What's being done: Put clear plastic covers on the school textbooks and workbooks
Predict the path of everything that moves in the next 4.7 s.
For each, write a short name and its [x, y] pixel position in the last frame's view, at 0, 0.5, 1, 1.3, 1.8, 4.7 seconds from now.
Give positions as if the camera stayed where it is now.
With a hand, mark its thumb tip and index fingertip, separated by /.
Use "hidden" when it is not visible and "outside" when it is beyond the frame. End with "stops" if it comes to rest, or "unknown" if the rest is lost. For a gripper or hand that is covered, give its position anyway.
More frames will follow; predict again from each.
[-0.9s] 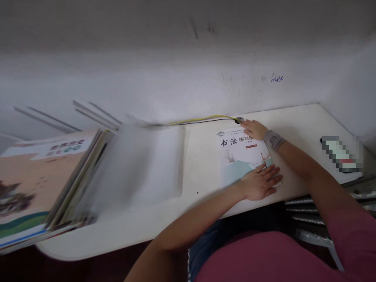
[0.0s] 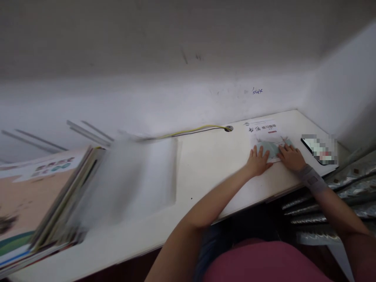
clear plastic book cover: [130, 182] [130, 182] [130, 182] [135, 182] [109, 160] [130, 192]
left hand: [272, 164]/[268, 151] [283, 157]/[277, 145] [203, 165]/[200, 153] [158, 192]/[158, 192] [92, 190]/[102, 179] [202, 195]/[191, 183]
right hand: [279, 154]/[279, 146] [288, 146]/[287, 140] [264, 159]/[259, 148] [215, 183]/[209, 176] [180, 189]/[188, 164] unknown

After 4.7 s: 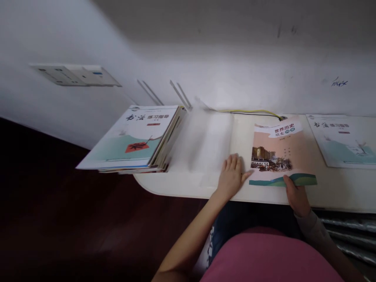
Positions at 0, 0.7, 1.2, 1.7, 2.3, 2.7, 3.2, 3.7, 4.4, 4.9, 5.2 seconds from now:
peach world history workbook: hidden [278, 153] [278, 153] [235, 149] [231, 151] [230, 153] [230, 152] [229, 154] [242, 156] [243, 156] [247, 156]
clear plastic book cover: [203, 147] [201, 148] [203, 147] [198, 142] [195, 140] stops
left hand: [250, 172]/[241, 158] [248, 171]/[236, 155] [212, 160]/[206, 151] [211, 164]/[207, 153] [198, 166]/[201, 156] [197, 170]/[202, 164] [194, 169]/[199, 162] [187, 168]/[191, 161] [282, 187]/[280, 167] [285, 189]/[282, 170] [290, 191]/[288, 171]

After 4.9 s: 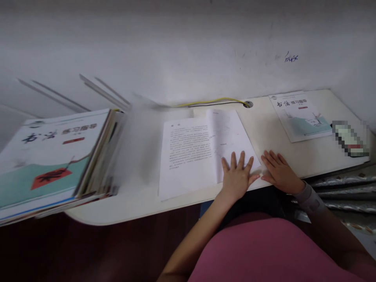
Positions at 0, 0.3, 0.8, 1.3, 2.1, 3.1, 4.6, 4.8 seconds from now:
peach world history workbook: [211, 153] [215, 152] [215, 152] [215, 153] [216, 150] [217, 149] [219, 151] [221, 151]
left hand: [258, 175]/[253, 158] [262, 176]/[258, 157] [265, 180]/[260, 161] [260, 173]/[255, 157] [242, 119]/[241, 112] [244, 121]/[245, 112] [255, 170]/[252, 153] [256, 170]/[253, 153]
right hand: [261, 176]/[261, 158] [262, 176]/[262, 156] [264, 164]/[264, 149] [262, 165]/[262, 150] [262, 165]/[259, 153] [261, 166]/[259, 153] [268, 160]/[268, 144] [268, 160]/[268, 144]

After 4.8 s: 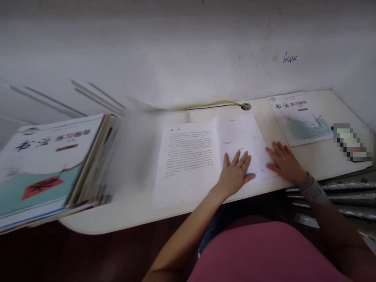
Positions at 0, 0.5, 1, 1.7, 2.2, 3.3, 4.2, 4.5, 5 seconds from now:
peach world history workbook: [218, 156] [220, 156] [222, 155] [223, 156] [224, 155] [222, 156] [227, 155] stops
left hand: [254, 176]/[251, 158] [256, 174]/[253, 156] [257, 174]/[255, 154] [258, 176]/[254, 156] [260, 174]/[256, 153] [176, 173]/[167, 160] [178, 172]/[169, 162] stops

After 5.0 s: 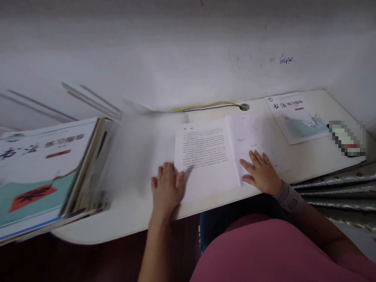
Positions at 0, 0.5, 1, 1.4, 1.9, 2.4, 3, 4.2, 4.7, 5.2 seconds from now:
peach world history workbook: [230, 154] [229, 153] [228, 152] [226, 153] [265, 142] [260, 148] [258, 148] [258, 149] [251, 148] [247, 149]
left hand: [180, 173]/[171, 164] [182, 171]/[176, 168] [181, 159]/[180, 160] [215, 158]/[218, 151] [220, 175]/[209, 161] [238, 172]/[227, 155] [247, 176]/[233, 158] [231, 172]/[226, 157] [221, 173]/[211, 160] [219, 174]/[208, 159]
right hand: [243, 179]/[241, 161] [231, 183]/[227, 169] [226, 183]/[226, 168] [215, 151]/[213, 153] [281, 142]/[276, 136] [282, 148]/[279, 146] [286, 150]/[283, 141] [251, 167]/[243, 154] [225, 174]/[215, 166] [226, 170]/[218, 156]

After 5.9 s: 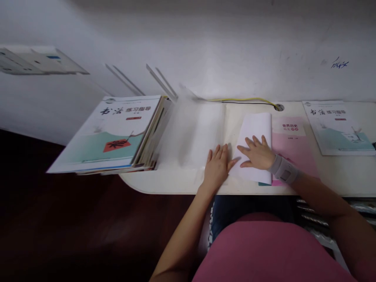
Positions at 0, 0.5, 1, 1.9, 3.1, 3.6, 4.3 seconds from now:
peach world history workbook: [273, 148] [274, 149] [273, 148] [268, 150] [268, 153] stops
left hand: [236, 160]/[227, 145] [229, 158]/[227, 149] [221, 154]/[226, 148] [262, 187]/[251, 161] [228, 135]/[220, 124] [229, 135]/[223, 124] [261, 164]/[251, 145]
right hand: [240, 166]/[238, 147] [244, 163]/[242, 144] [240, 161]/[240, 143] [237, 167]/[233, 154] [234, 147]/[234, 132] [232, 141]/[230, 130] [259, 136]/[258, 120]

